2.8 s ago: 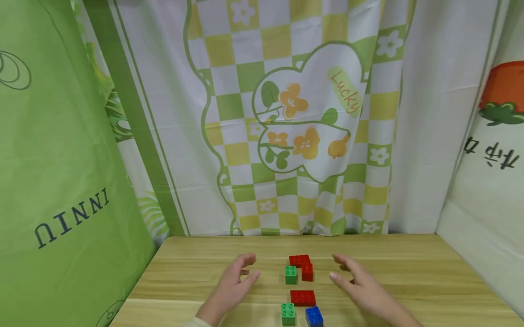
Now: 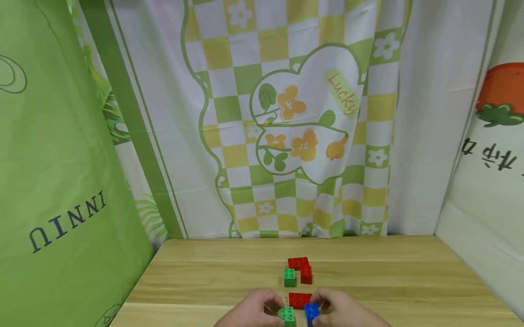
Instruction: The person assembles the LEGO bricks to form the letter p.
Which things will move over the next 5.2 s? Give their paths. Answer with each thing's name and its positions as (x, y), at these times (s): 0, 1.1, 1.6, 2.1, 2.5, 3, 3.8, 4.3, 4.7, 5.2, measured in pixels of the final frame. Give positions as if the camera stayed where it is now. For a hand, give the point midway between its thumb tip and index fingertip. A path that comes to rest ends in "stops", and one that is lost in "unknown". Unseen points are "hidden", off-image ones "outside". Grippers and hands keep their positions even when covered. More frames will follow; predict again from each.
blue LEGO brick: (311, 312) (298, 306) (292, 307) stops
right hand: (315, 312) (300, 303) (295, 304) stops

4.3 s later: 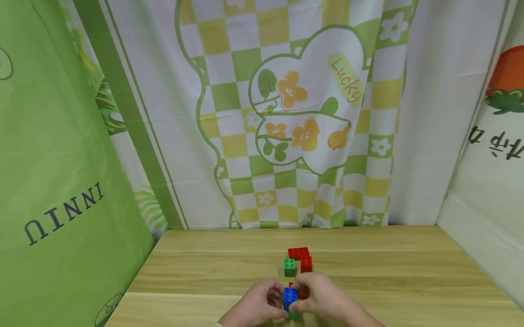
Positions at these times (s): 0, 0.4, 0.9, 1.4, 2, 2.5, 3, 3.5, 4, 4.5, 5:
flat red LEGO plate: (301, 291) (301, 291) (301, 291) (301, 291) (301, 291) (301, 291) (301, 291) (301, 289) (303, 290) (304, 281) (306, 278)
left hand: (290, 302) (291, 303) (288, 297) (289, 292) stops
right hand: (293, 300) (293, 300) (293, 299) (292, 299) (302, 287) (309, 287) (309, 289) (310, 290) (311, 291) (313, 284) (314, 281)

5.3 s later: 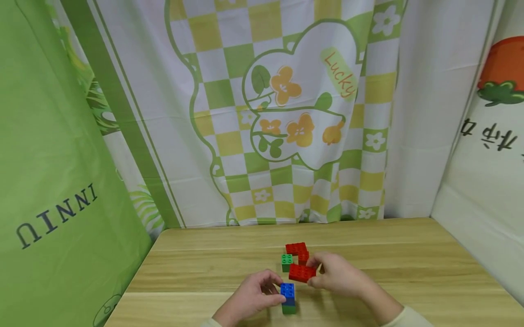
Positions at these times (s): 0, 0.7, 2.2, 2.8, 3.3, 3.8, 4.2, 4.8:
flat red LEGO plate: (302, 273) (298, 278) (294, 285) stops
right hand: (310, 275) (305, 281) (301, 287) stops

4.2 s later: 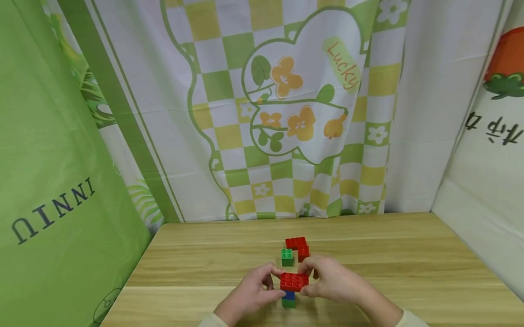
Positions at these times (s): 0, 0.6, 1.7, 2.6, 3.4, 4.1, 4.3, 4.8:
small red LEGO brick: (304, 253) (304, 253) (304, 253) (303, 253) (303, 257) (298, 257) (294, 257) (288, 262)
right hand: (302, 283) (300, 282) (305, 253) (305, 251) (307, 253) (301, 252) (299, 253) (294, 259)

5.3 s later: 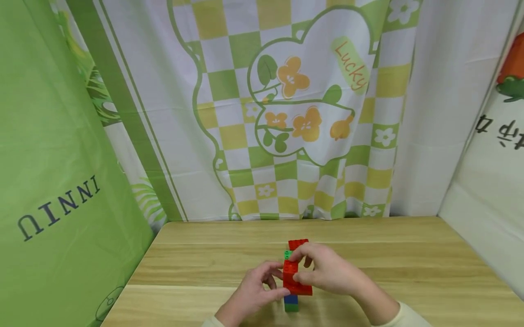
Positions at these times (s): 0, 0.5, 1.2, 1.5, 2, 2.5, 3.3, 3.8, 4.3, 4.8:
right hand: (296, 268) (295, 272) (295, 273) (294, 275) (295, 276) (294, 276) (294, 276) (298, 257) (292, 255) (294, 258)

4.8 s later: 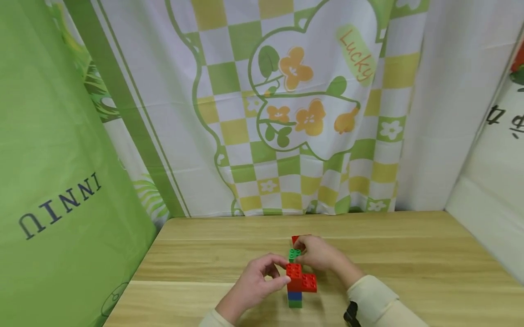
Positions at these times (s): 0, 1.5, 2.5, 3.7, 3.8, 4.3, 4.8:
green LEGO brick: (294, 255) (316, 261) (317, 274) stops
right hand: (298, 255) (318, 258) (320, 272) (320, 274) (320, 275) (320, 276) (317, 253)

